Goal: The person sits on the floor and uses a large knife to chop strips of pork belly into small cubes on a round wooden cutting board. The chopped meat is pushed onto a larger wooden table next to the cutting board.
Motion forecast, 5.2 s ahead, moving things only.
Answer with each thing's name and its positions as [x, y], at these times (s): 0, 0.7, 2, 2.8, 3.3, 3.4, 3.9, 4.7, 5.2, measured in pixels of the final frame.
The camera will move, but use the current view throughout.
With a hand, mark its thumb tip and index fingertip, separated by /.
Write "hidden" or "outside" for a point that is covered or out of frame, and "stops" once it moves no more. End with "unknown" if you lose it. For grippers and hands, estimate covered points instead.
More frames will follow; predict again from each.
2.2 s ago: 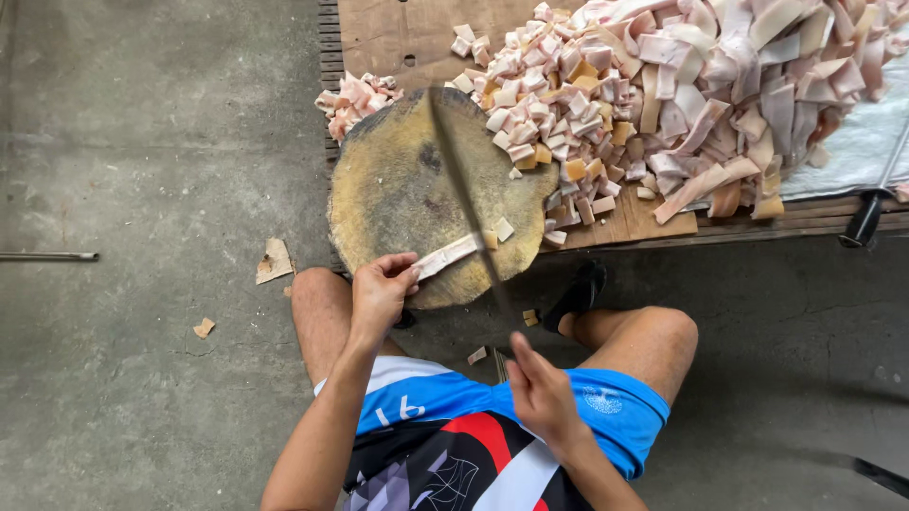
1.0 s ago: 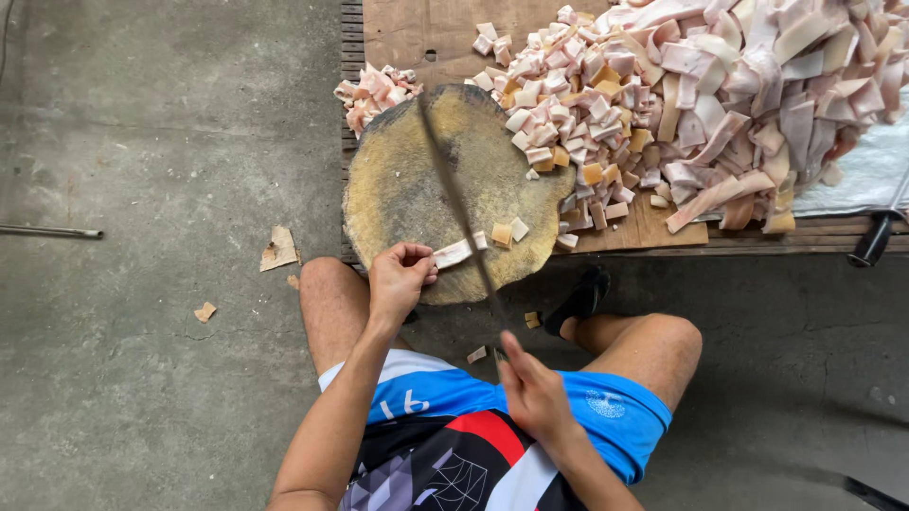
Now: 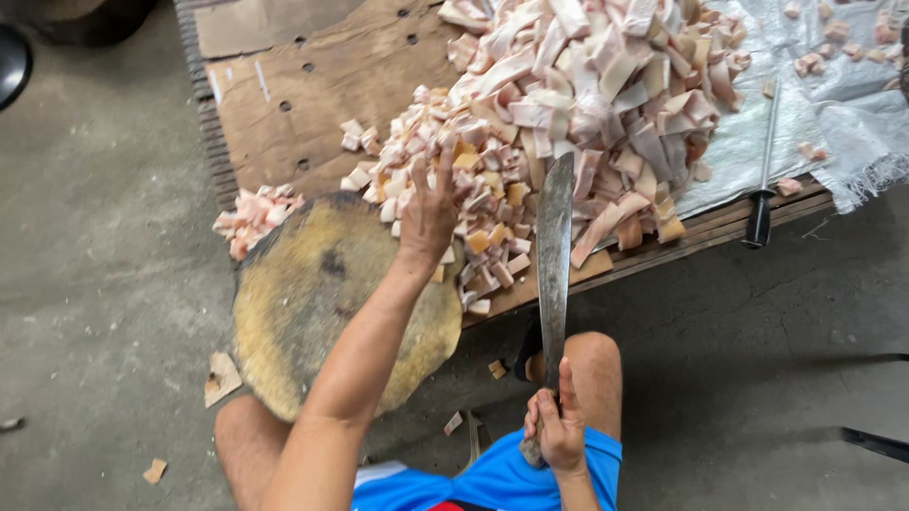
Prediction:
large machete-like knife: [552, 291] [568, 275] [594, 265] [570, 257] [509, 286] [476, 312] [451, 348] [451, 337] [412, 327]
long pink pork strip with red spot: hidden hidden [373, 306] [373, 306] [373, 306] [373, 306] [377, 299] [332, 280] [396, 330]
handful of tan and white pork strips: hidden hidden hidden [528, 73] [329, 249] [315, 306] [265, 329] stops
left hand: [470, 189]/[445, 145] [499, 109]/[507, 78] [492, 129]/[501, 120] [499, 98]/[503, 87] [342, 242]/[356, 233] [329, 290]/[321, 277] [402, 338]/[364, 298] [349, 318]/[304, 300] [369, 370]/[345, 356]
right hand: [541, 398]/[566, 360] [547, 374]/[572, 343] [570, 357]/[595, 327] [557, 345]/[577, 312] [525, 392]/[539, 346] [502, 413]/[510, 365] [476, 436]/[481, 390] [477, 427]/[481, 380] [452, 425]/[449, 382]

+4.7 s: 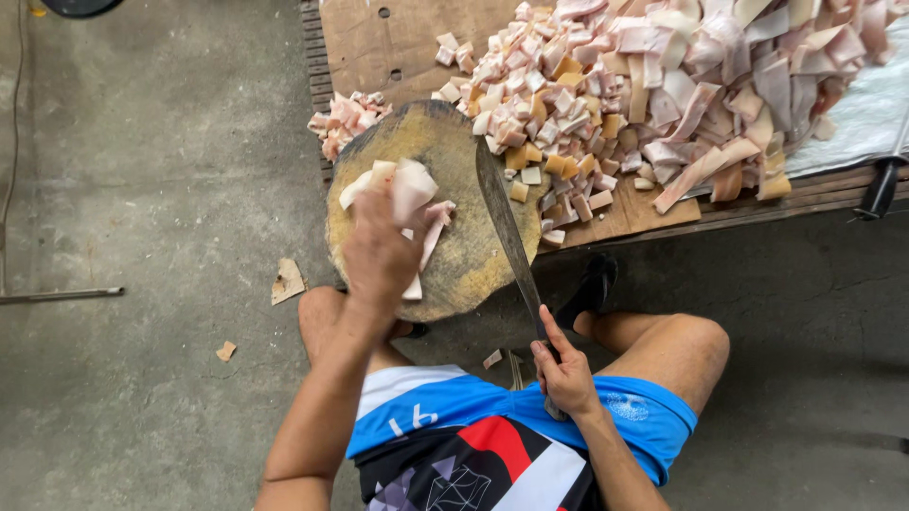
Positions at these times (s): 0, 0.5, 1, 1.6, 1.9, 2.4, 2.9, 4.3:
large machete-like knife: [517, 263] [484, 245] [491, 238] [495, 245] [512, 211] [493, 240] [485, 224] [490, 193]
long pink pork strip with red spot: [412, 192] [458, 256] [458, 257] [463, 268] [462, 259] [466, 259] [465, 264] [472, 250]
left hand: [439, 216]/[394, 198] [437, 283]/[416, 267] [437, 272]/[425, 258] [440, 284]/[431, 277] [440, 268]/[434, 260] [446, 273]/[438, 266] [448, 271]/[444, 265] [460, 248]/[458, 243]
right hand: [535, 349]/[542, 307] [513, 342]/[516, 301] [515, 337]/[518, 297] [521, 337]/[521, 300] [535, 307]/[542, 260] [514, 322]/[513, 282] [520, 339]/[526, 302] [531, 326]/[540, 291]

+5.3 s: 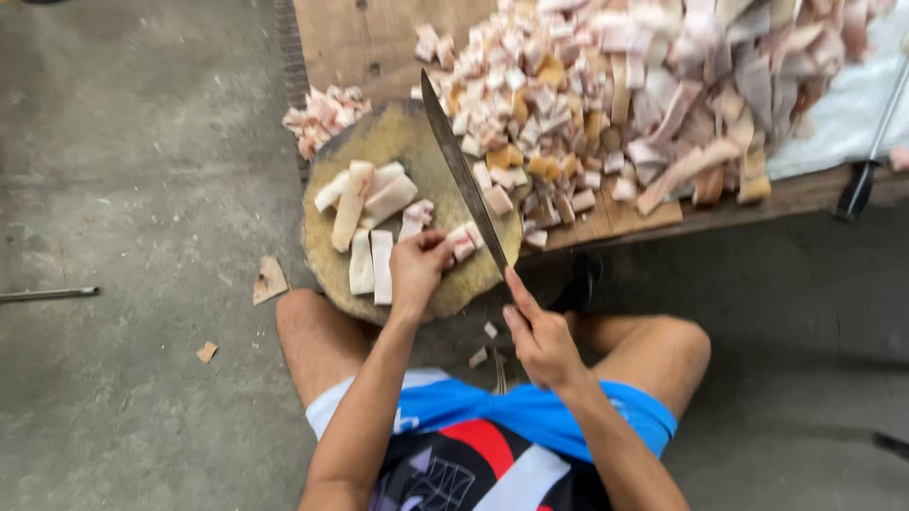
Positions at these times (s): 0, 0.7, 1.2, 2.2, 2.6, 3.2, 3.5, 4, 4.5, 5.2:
large machete-like knife: [479, 210] [456, 224] [553, 212] [555, 259] [531, 159] [556, 143] [525, 233] [481, 240] [486, 226] [471, 262]
long pink pork strip with red spot: [462, 241] [446, 236] [487, 255] hidden hidden hidden hidden hidden hidden hidden
ragged pink pork strip: [415, 220] [415, 220] [415, 220] [415, 220] [415, 220] [434, 236] [477, 223] [452, 244] [449, 247] [456, 254]
left hand: [450, 242]/[448, 235] [462, 240]/[440, 227] [503, 261]/[472, 238] [445, 125]/[444, 125] [446, 292]/[438, 273] [443, 261]/[430, 248] [459, 220]/[464, 218] [428, 254]/[427, 243] [419, 267]/[412, 254] [426, 268]/[425, 258]
right hand: [510, 314]/[513, 271] [494, 322]/[496, 280] [560, 323]/[578, 279] [588, 353]/[590, 312] [583, 228]/[573, 194] [595, 227]/[598, 180] [545, 304]/[552, 262] [509, 342]/[513, 300] [510, 357]/[521, 321] [502, 362]/[503, 323]

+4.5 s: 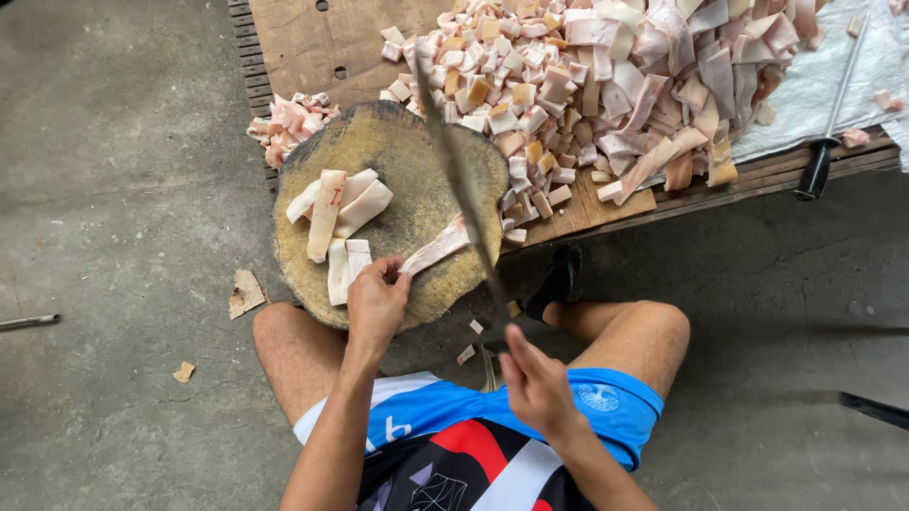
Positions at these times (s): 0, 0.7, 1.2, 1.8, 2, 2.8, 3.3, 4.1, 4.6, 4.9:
large machete-like knife: [473, 227] [459, 263] [463, 246] [441, 266] [451, 269] [495, 263] [499, 273] [499, 274] [505, 258] [479, 244]
cream-white pork strip: [338, 271] [338, 271] [338, 271] [338, 271] [338, 271] [338, 271] [338, 271] [338, 271] [457, 225] [451, 232]
handful of tan and white pork strips: [337, 207] [337, 207] [337, 207] [337, 207] [337, 207] [345, 205] [387, 224] [343, 178] [332, 183] [332, 183]
left hand: [407, 271]/[399, 257] [413, 271]/[411, 261] [418, 266]/[414, 261] [412, 265]/[408, 256] [416, 266]/[401, 249] [384, 221]/[372, 206] [378, 233]/[393, 228] [349, 211]/[355, 205] [438, 249]/[431, 227] [425, 253]/[412, 236]
right hand: [503, 355]/[514, 321] [496, 361]/[495, 322] [501, 376]/[507, 342] [480, 377]/[482, 339] [485, 376]/[486, 332] [519, 354]/[526, 311] [524, 343]/[524, 303] [520, 336]/[510, 316] [523, 345]/[534, 301] [504, 331]/[508, 290]

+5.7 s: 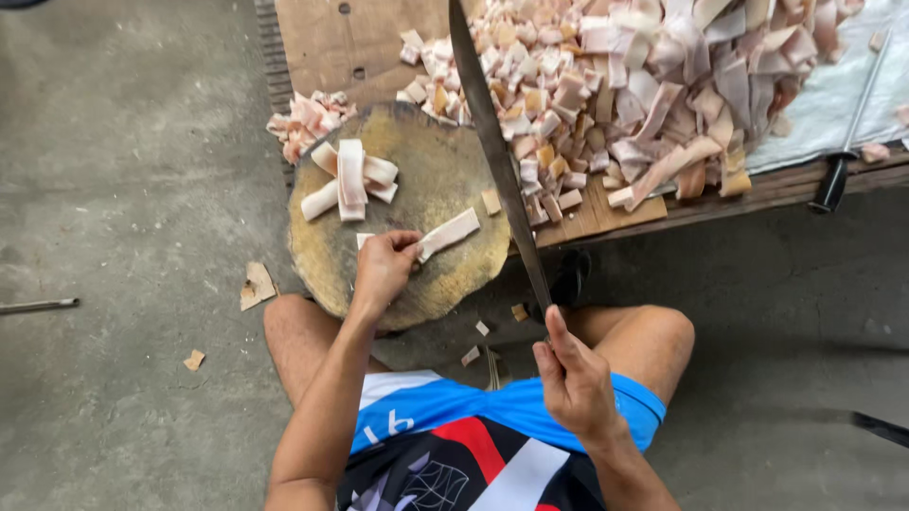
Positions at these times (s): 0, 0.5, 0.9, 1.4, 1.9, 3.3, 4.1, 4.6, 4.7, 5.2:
large machete-like knife: [510, 192] [505, 238] [472, 270] [455, 276] [591, 243] [509, 216] [478, 263] [469, 267] [476, 236] [463, 260]
cream-white pork strip: [447, 234] [443, 258] [447, 253] [438, 252] hidden hidden hidden hidden hidden hidden
flat white rectangular pork strip: [364, 243] [364, 243] [364, 243] [364, 243] [364, 243] [462, 253] [454, 272] [454, 263] [448, 253] [453, 251]
left hand: [419, 250]/[419, 242] [418, 256]/[419, 248] [421, 259]/[419, 255] [418, 255]/[417, 250] [515, 169]/[493, 154] [438, 275]/[429, 266] [435, 270]/[430, 260] [437, 268]/[434, 256] [432, 269]/[430, 258] [438, 267]/[422, 251]
right hand: [536, 354]/[550, 315] [529, 346]/[538, 303] [503, 363]/[503, 320] [493, 373]/[492, 333] [577, 359]/[602, 316] [537, 360]/[551, 330] [505, 355]/[505, 313] [492, 347]/[493, 308] [505, 349]/[509, 307] [497, 358]/[498, 317]

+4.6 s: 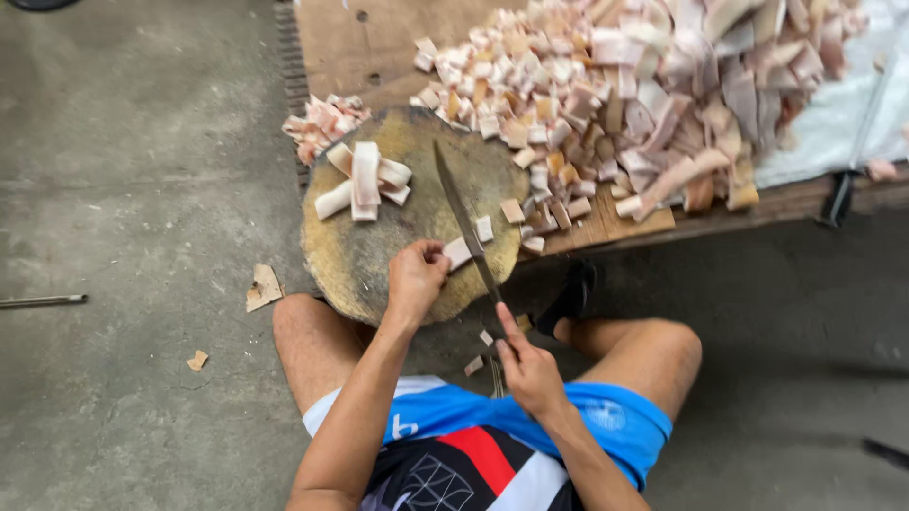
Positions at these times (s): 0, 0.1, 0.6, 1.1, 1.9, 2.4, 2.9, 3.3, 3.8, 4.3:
large machete-like knife: [476, 253] [484, 222] [470, 246] [609, 222] [515, 267] [510, 244] [519, 208] [497, 234] [481, 259] [458, 261]
handful of tan and white pork strips: [365, 182] [365, 182] [365, 182] [365, 182] [387, 184] [359, 190] stops
curved white pork strip: hidden hidden hidden hidden hidden [460, 231] [462, 241] [456, 236] [463, 250] [459, 239]
left hand: [443, 254]/[441, 243] [439, 255]/[436, 245] [444, 252]/[429, 237] [510, 128]/[491, 92] [412, 210]/[397, 194] [442, 264]/[432, 238] [433, 256]/[425, 253] stops
right hand: [496, 333]/[498, 294] [509, 335]/[514, 294] [500, 344]/[503, 304] [588, 341]/[613, 298] [532, 346]/[536, 307] [533, 348]/[538, 310] [548, 359]/[560, 318] [524, 345]/[530, 304] [506, 350]/[508, 308] [486, 357]/[487, 316]

